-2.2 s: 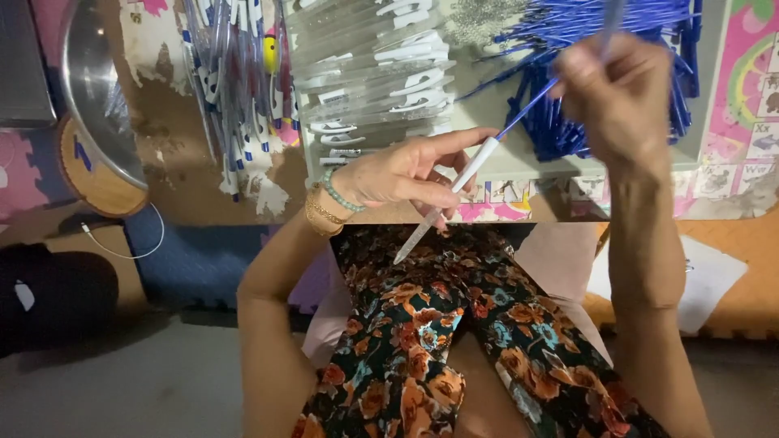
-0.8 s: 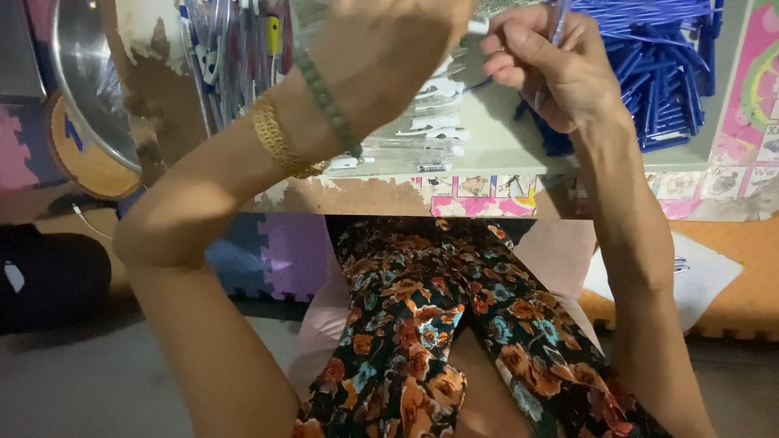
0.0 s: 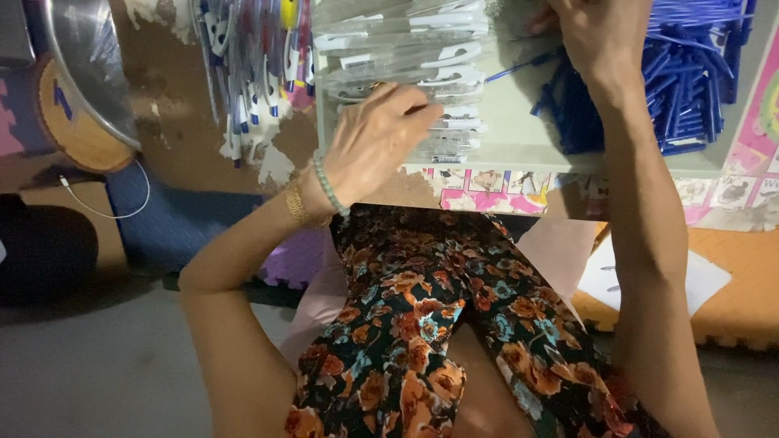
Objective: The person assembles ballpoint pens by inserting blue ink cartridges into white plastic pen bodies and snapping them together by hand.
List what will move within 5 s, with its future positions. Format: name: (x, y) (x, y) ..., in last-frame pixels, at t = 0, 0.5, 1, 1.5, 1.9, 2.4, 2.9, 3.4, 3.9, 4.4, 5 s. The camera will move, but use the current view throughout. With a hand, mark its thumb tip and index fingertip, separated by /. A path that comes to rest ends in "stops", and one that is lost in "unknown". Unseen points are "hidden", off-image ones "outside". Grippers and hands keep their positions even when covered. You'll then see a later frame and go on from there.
clear ballpoint pen with barcode label: outside outside outside (531, 33) outside (723, 16) (646, 91) (624, 107) (595, 140) (545, 189) (583, 26)
clear pen body with white clip: hidden hidden hidden (354, 33) (448, 93) (472, 104) (469, 108) (468, 106) (463, 104) (457, 101) (461, 157)
blue pen plunger: hidden hidden hidden (471, 76) (576, 55) (524, 39) (507, 19) (497, 17) (489, 9) (488, 12) (548, 30)
left hand: (417, 119)/(432, 108) (258, 14)/(247, 27) (287, 40)/(272, 45) (389, 46)/(384, 40) (440, 107)/(442, 74) (472, 125)/(492, 102) (472, 129)/(496, 95) (482, 124)/(497, 78) (474, 119)/(483, 84) (465, 115)/(474, 78) (466, 170)/(500, 116)
right hand: outside/(540, 13) outside outside (459, 86)/(449, 58) (558, 64)/(538, 56) (651, 48)/(578, 40) (520, 93)/(539, 80) (492, 85)/(509, 82) (489, 91)/(501, 98) (474, 117)/(478, 122) (524, 66)/(515, 90)

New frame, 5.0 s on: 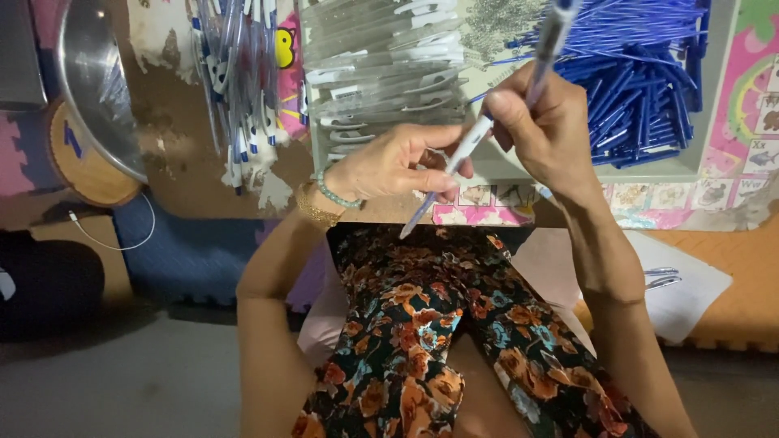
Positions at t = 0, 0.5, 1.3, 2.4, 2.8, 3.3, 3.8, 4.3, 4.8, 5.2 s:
clear ballpoint pen with barcode label: (548, 51) (659, 28) (557, 41) (698, 26) (684, 29) (717, 22) (709, 18) (699, 14) (661, 7) (662, 10)
clear pen body with white clip: (448, 174) (439, 192) (479, 69) (400, 123) hidden hidden hidden hidden hidden hidden
clear pen body with white clip: hidden hidden hidden hidden hidden hidden hidden hidden (224, 22) (274, 25)
blue pen plunger: (518, 56) (571, 69) hidden hidden hidden hidden hidden hidden hidden hidden
left hand: (454, 185)/(482, 134) (456, 197)/(490, 127) (497, 73)/(461, 75) (403, 144)/(406, 124) (480, 98)/(482, 58) (453, 15)/(479, 11) unknown
right hand: (498, 89)/(493, 110) (621, 26)/(593, 46) (514, 55)/(482, 57) (655, 22)/(646, 64) (622, 30)/(607, 48) (673, 21)/(679, 52) (695, 30)/(684, 47) (652, 39)/(636, 42) (618, 47)/(605, 47) (602, 39)/(574, 44)

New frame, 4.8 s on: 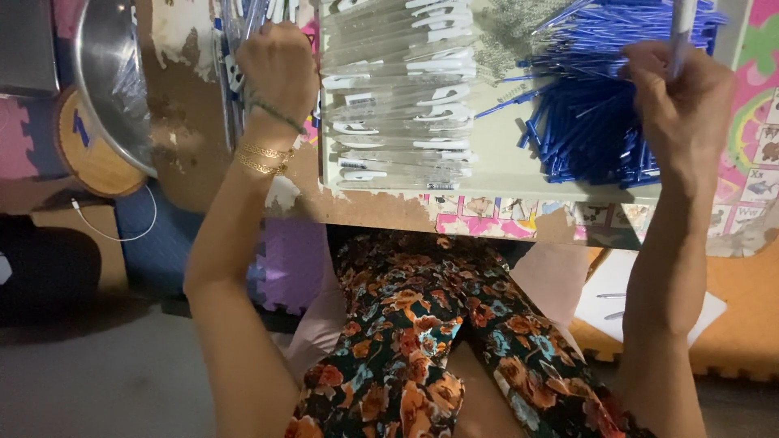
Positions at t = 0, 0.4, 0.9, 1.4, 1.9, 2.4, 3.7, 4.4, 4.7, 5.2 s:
clear ballpoint pen with barcode label: (682, 30) (686, 32) (572, 23) (663, 87) (637, 114) (623, 133) (637, 151) (620, 150) (610, 162) (615, 158)
clear pen body with white clip: (256, 18) (306, 25) (482, 88) (478, 112) (479, 117) (477, 120) (486, 127) (481, 130) stops
blue pen plunger: hidden hidden (535, 16) (502, 29) (510, 38) (507, 32) (526, 44) (513, 49) stops
left hand: (290, 43)/(293, 63) (299, 46)/(311, 33) (469, 136)/(473, 94) (479, 133)/(488, 103) (486, 138)/(501, 93) (481, 139)/(504, 102) (488, 143)/(516, 103) (487, 150)/(507, 104) (485, 148)/(514, 107) (484, 147)/(508, 111)
right hand: (638, 67)/(625, 65) (626, 56)/(597, 60) (529, 44)/(505, 36) (598, 79)/(570, 94) (521, 103)/(540, 99) (518, 104)/(529, 105) (547, 117)/(567, 116) (519, 117)/(511, 121) (520, 125)/(533, 124) (515, 119)/(515, 144)

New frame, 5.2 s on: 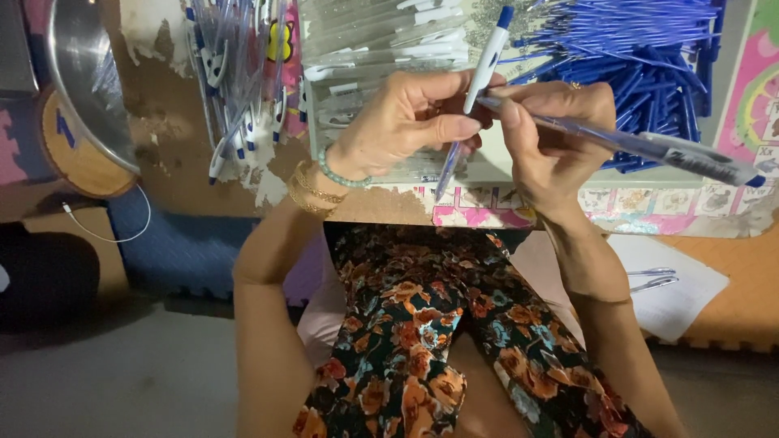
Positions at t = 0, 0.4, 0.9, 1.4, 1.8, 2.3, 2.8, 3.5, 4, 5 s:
clear ballpoint pen with barcode label: (615, 139) (605, 143) (698, 114) (610, 61) (570, 149) (543, 165) (528, 173) (767, 93) (757, 99) (640, 28)
clear pen body with white clip: (469, 112) (468, 112) (470, 128) (480, 160) (463, 182) (456, 156) (446, 158) (431, 136) (449, 154) (458, 89)
thin blue ink cartridge: hidden hidden hidden hidden hidden hidden hidden (540, 122) (539, 146) (557, 67)
blue pen plunger: (505, 17) (500, 19) (523, 47) hidden hidden hidden hidden (629, 113) (606, 138) hidden
left hand: (474, 132)/(499, 91) (476, 130)/(491, 81) (473, 147)/(496, 97) (482, 180)/(517, 110) (469, 194)/(495, 184) (450, 169)/(481, 144) (444, 171)/(476, 143) (440, 146)/(464, 115) (485, 159)/(518, 138) (491, 94)/(529, 62)
right hand: (505, 100)/(506, 127) (506, 100)/(512, 119) (590, 80)/(575, 88) (545, 84)/(546, 108) (533, 138)/(533, 147) (514, 147)/(526, 154) (511, 153)/(516, 160) (703, 91)/(685, 151) (672, 106)/(672, 168) (592, 50)/(561, 42)

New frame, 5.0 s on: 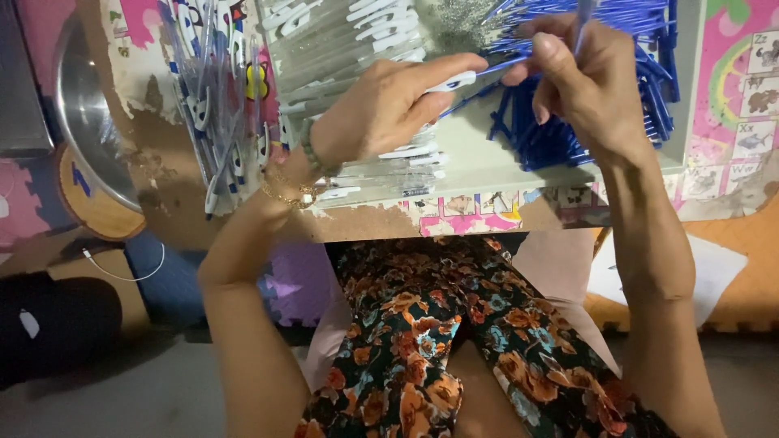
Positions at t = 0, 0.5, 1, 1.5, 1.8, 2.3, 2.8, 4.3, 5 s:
clear ballpoint pen with barcode label: (584, 15) (637, 6) outside outside (703, 8) (648, 37) (634, 29) (580, 82) (576, 95)
clear pen body with white clip: (420, 94) (415, 58) (409, 23) (355, 24) hidden hidden hidden hidden hidden
clear pen body with white clip: hidden hidden hidden hidden hidden (229, 38) (209, 41) (423, 102) (435, 104)
left hand: (451, 95)/(483, 61) (412, 8)/outside (431, 24)/outside (383, 47)/(381, 20) (229, 37)/(222, 49) (236, 68)/(246, 73) (222, 54)/(219, 38) (425, 118)/(449, 97) (439, 122)/(459, 70)
right hand: (539, 42)/(515, 37) outside outside/(652, 26) outside (677, 23)/(643, 24) (593, 38)/(572, 47) (573, 45)/(548, 57) (479, 91)/(503, 78) (473, 86)/(504, 81)

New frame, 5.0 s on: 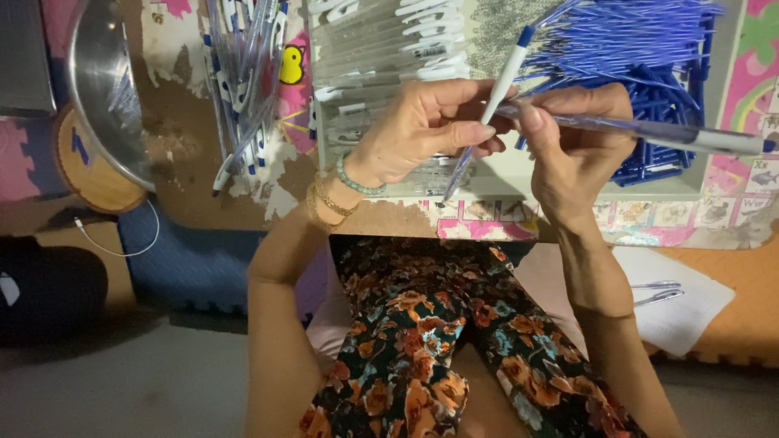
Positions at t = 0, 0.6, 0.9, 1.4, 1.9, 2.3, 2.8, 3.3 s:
clear ballpoint pen with barcode label: (633, 127) (557, 208) (720, 119) (635, 99) (671, 89) (751, 84) (741, 88) (670, 65)
clear pen body with white clip: (484, 119) (485, 121) (483, 138) (490, 176) (470, 190) (444, 192) (439, 219) (453, 169)
thin blue ink cartridge: hidden hidden hidden hidden hidden (555, 145) (550, 183) (567, 116)
blue pen plunger: (526, 35) (527, 31) (549, 70) (553, 113) (556, 146) (632, 124) (629, 134) hidden
left hand: (487, 137)/(511, 89) (486, 133)/(500, 86) (487, 151)/(516, 122) (493, 192)/(537, 122) (469, 205)/(514, 152) (452, 201)/(498, 155) (452, 223)/(509, 185) (467, 178)/(520, 120)
right hand: (529, 106)/(560, 105) (502, 121)/(518, 138) (641, 84)/(629, 86) (579, 94)/(566, 126) (604, 110)/(599, 145) (693, 93)/(672, 142) (687, 105)/(655, 118) (619, 96)/(587, 79)

